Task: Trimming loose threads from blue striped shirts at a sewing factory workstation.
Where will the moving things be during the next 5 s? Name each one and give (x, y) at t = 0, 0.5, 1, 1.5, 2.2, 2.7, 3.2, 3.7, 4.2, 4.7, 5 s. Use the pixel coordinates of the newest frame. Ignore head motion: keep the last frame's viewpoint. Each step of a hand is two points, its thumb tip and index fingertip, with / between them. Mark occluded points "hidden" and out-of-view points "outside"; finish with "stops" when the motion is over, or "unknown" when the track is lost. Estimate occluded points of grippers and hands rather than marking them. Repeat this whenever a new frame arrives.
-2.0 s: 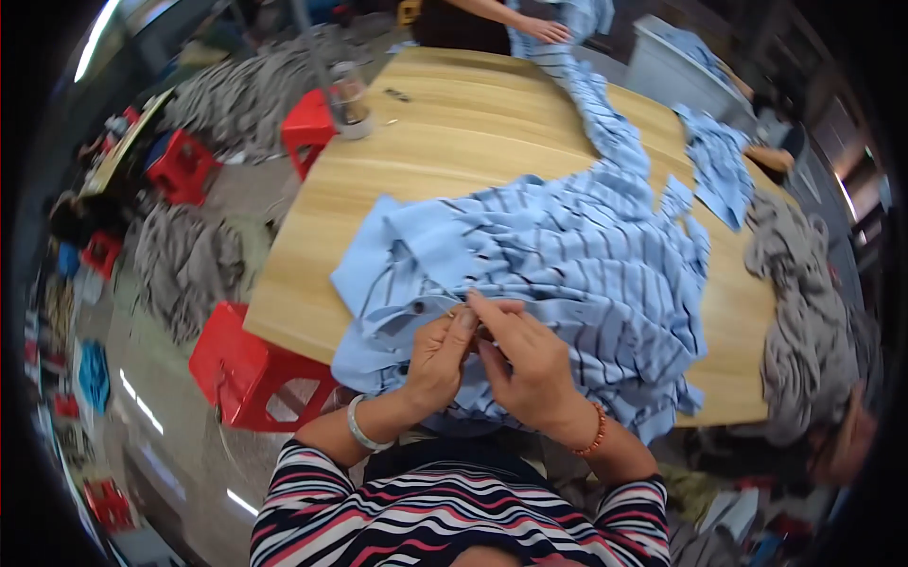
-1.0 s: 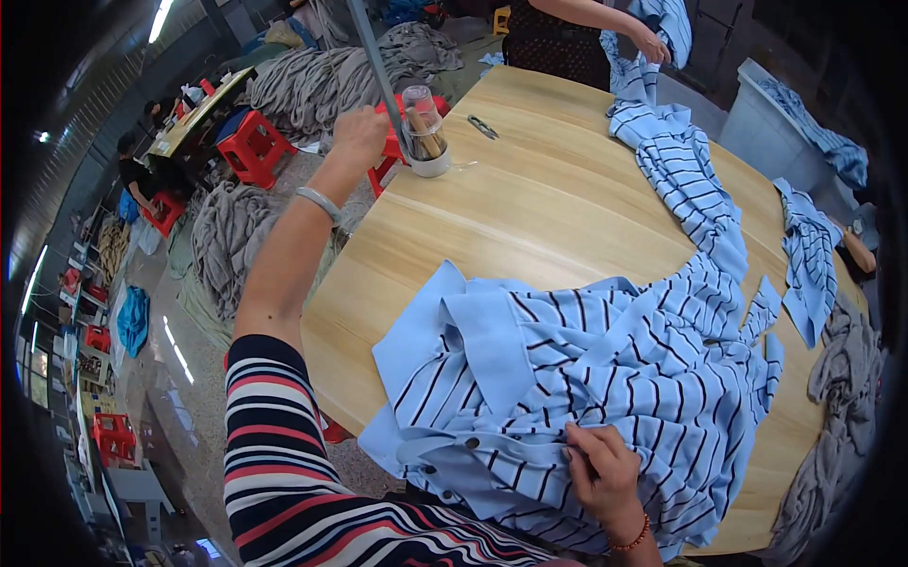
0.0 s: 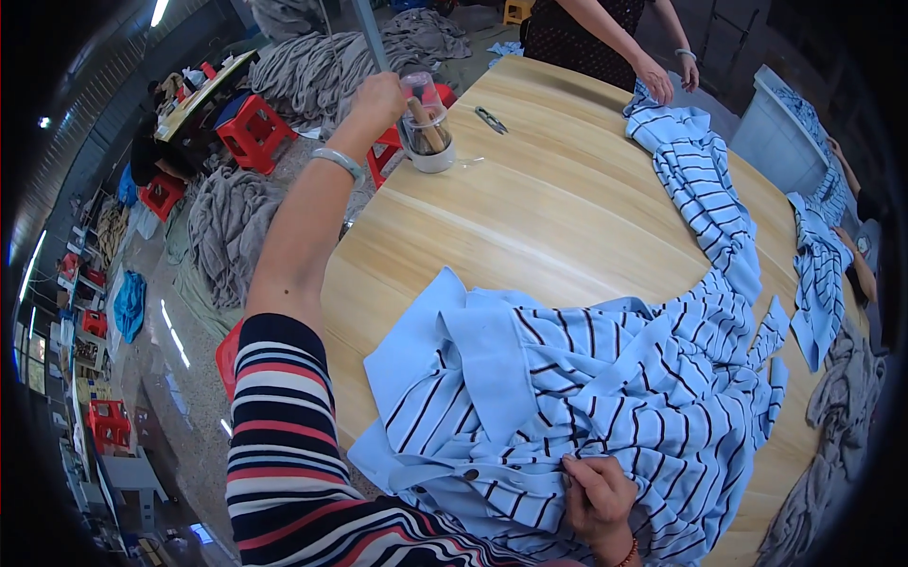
light blue striped button shirt: (603, 425) (603, 446) (604, 490) (627, 485) (673, 500) (654, 505) (652, 532) (630, 522) (638, 519) (639, 496) (630, 496)
left hand: (397, 94)/(398, 91) (452, 397)/(471, 380) (474, 477)/(487, 478) (573, 513)/(577, 499) (565, 503)/(570, 505) (561, 514)/(564, 508) (551, 528)/(550, 521) (565, 542)/(571, 532) (566, 541)/(575, 533) (544, 532)/(541, 527) (551, 530)/(542, 525)
right hand: (577, 473)/(569, 460) (582, 488)/(584, 465) (579, 526)/(582, 524) (599, 521)/(598, 516) (563, 557)/(570, 551) (554, 563)/(561, 559) outside outside (575, 561)/(583, 557) (560, 552)/(571, 542) (579, 545)/(578, 536)

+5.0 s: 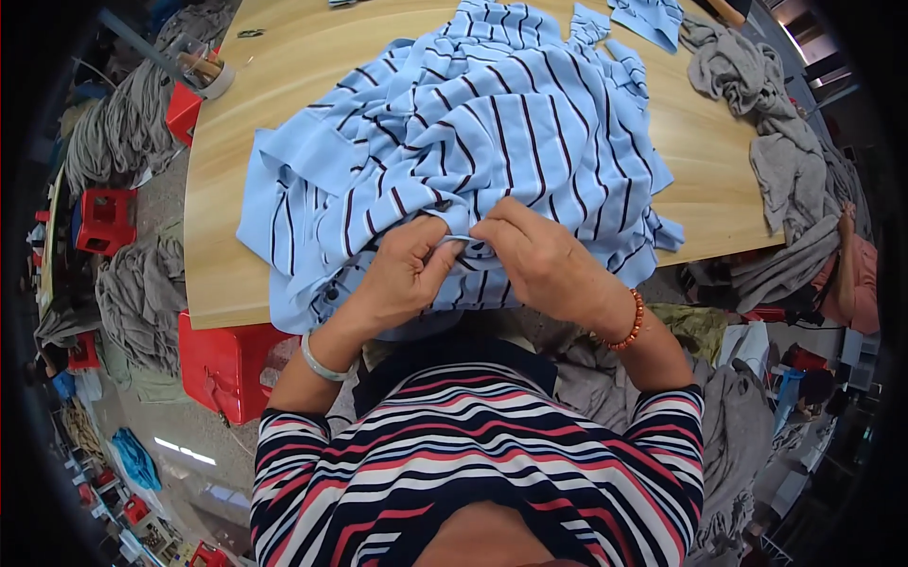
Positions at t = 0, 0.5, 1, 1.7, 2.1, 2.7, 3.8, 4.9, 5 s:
light blue striped button shirt: (497, 163) (485, 178) (485, 183) (447, 183) (439, 181) (456, 187) (459, 190) (488, 178) (502, 169)
left hand: (458, 249)/(447, 250) (433, 296)/(427, 286) (437, 307)/(446, 282) (426, 283)/(434, 281) (444, 258)/(453, 281) (455, 295)/(434, 296) (384, 310)/(386, 298) (416, 260)/(417, 248) (420, 260)/(419, 249)
right hand: (501, 248)/(482, 231) (494, 263)/(482, 253) (466, 305)/(458, 299) (464, 295)/(451, 287) (469, 270)/(455, 264) (474, 275)/(458, 259) (434, 289)/(418, 276) (438, 305)/(432, 294) (438, 306)/(435, 294)

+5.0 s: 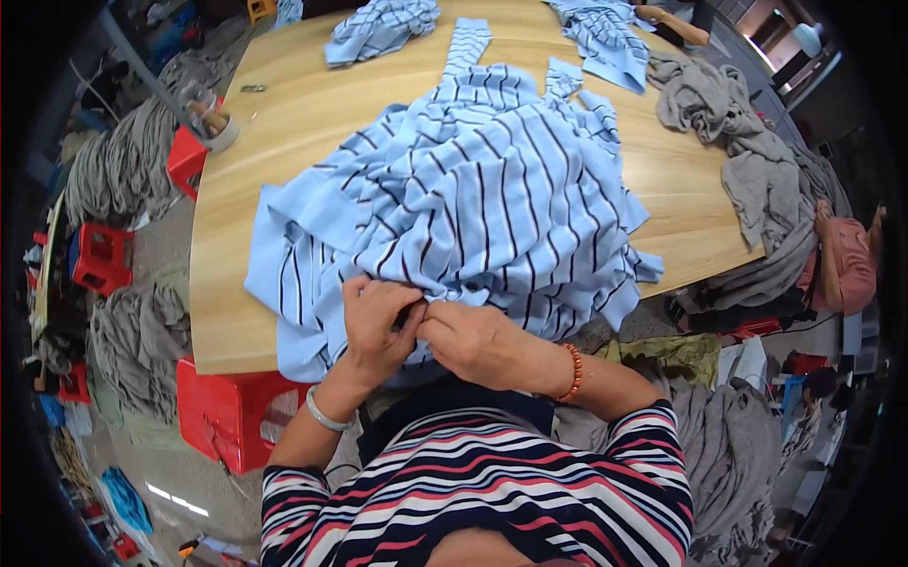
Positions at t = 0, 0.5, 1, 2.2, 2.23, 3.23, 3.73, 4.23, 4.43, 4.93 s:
light blue striped button shirt: (490, 220) (485, 215) (478, 221) (442, 227) (441, 224) (447, 251) (418, 252) (445, 227) (441, 226) (431, 213)
left hand: (419, 307)/(419, 296) (435, 281)/(434, 274) (428, 302)/(425, 299) (448, 312)/(449, 296) (450, 311)/(451, 297) (397, 361)/(392, 346) (406, 361)/(403, 358) (446, 298)/(439, 296) (443, 286)/(438, 285) (444, 271)/(432, 269)
right hand: (438, 348)/(435, 337) (449, 326)/(437, 316) (448, 332)/(437, 318) (470, 307)/(460, 296) (474, 309)/(464, 299) (475, 320)/(466, 313) (426, 363)/(413, 359) (444, 338)/(446, 339) (443, 338)/(446, 334) (450, 317)/(444, 311)

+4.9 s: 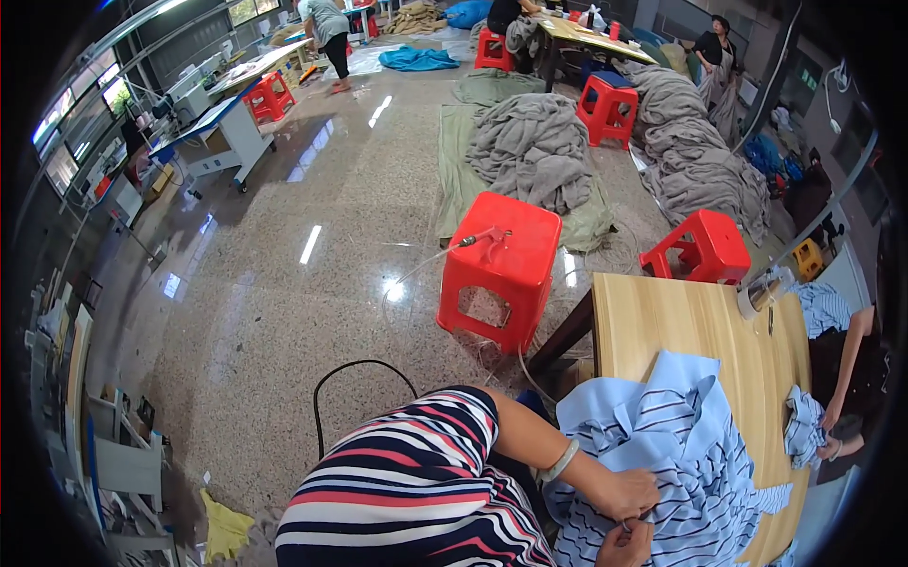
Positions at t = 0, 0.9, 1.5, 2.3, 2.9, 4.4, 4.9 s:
light blue striped button shirt: (692, 510) (695, 498) (689, 508) (656, 550) hidden (740, 562) (740, 562)
light blue striped button shirt: hidden hidden hidden hidden (654, 527) (662, 533) (666, 543)
left hand: (637, 513)/(639, 504) (623, 522)/(625, 517) (622, 520)/(627, 516) (628, 554)/(647, 564) (625, 465)/(669, 454) (677, 485)/(706, 484) (627, 551)/(646, 556)
right hand: (620, 526)/(626, 523) (633, 521)/(645, 510) (628, 525)/(629, 519) outside/(694, 557) unknown

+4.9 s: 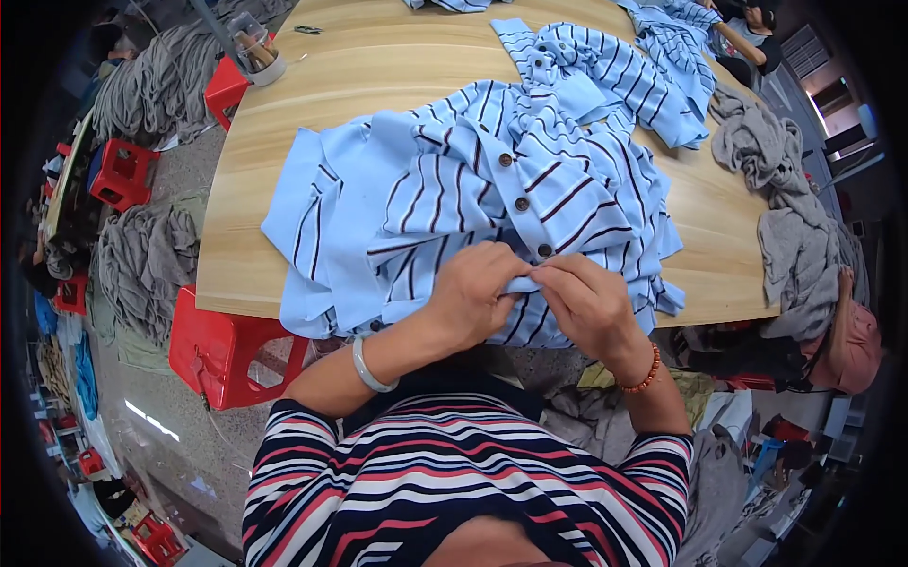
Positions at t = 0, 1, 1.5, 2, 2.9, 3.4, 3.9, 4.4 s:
light blue striped button shirt: (525, 213) (532, 215) (531, 217) (522, 210) (526, 213) (528, 210) (493, 202) (520, 169)
left hand: (509, 292)/(524, 269) (534, 270)/(539, 269) (527, 296)/(530, 279) (515, 280)/(515, 271) (505, 280)/(515, 278) (507, 286)/(502, 296) (517, 284)/(523, 283) (542, 250)/(532, 246)
right hand: (547, 286)/(540, 273) (548, 301)/(546, 278) (557, 299)/(549, 275) (556, 279)/(544, 263) (540, 300)/(534, 289) (532, 291)/(525, 283) (533, 276)/(533, 272) (555, 253)/(551, 254)

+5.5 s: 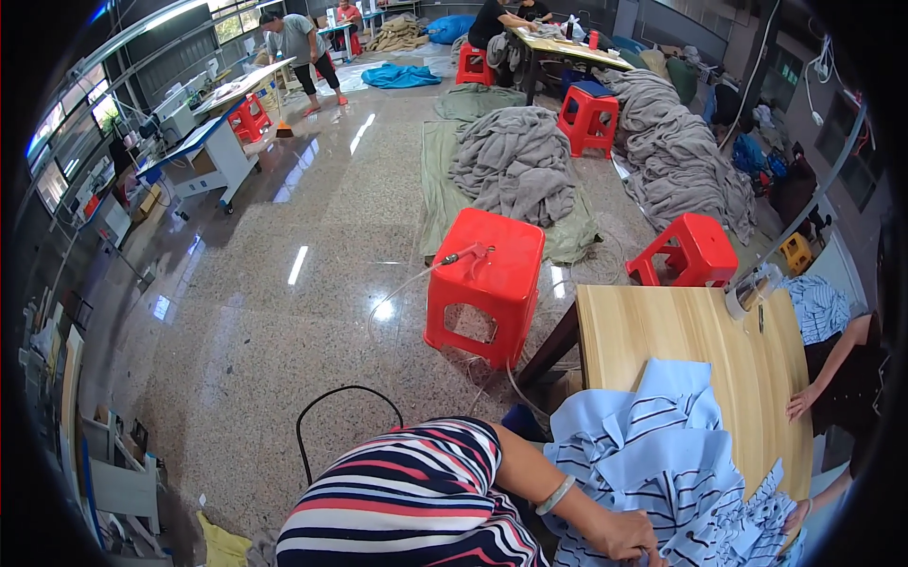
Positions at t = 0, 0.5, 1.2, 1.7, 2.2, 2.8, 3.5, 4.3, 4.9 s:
light blue striped button shirt: (681, 517) (681, 518) (681, 521) (674, 530) (676, 536) (668, 535) (672, 531) (672, 550) (665, 549)
left hand: (629, 556)/(632, 550) outside/(636, 558) (651, 565)/(644, 559) outside/(627, 554) (642, 566)/(631, 553) outside/(617, 557) (625, 565)/(623, 557) (606, 540)/(619, 540) (607, 543)/(610, 537)
right hand: (634, 560)/(646, 553) (642, 564)/(643, 559) outside outside outside outside outside/(639, 565) (617, 560)/(641, 547) (629, 558)/(622, 559)

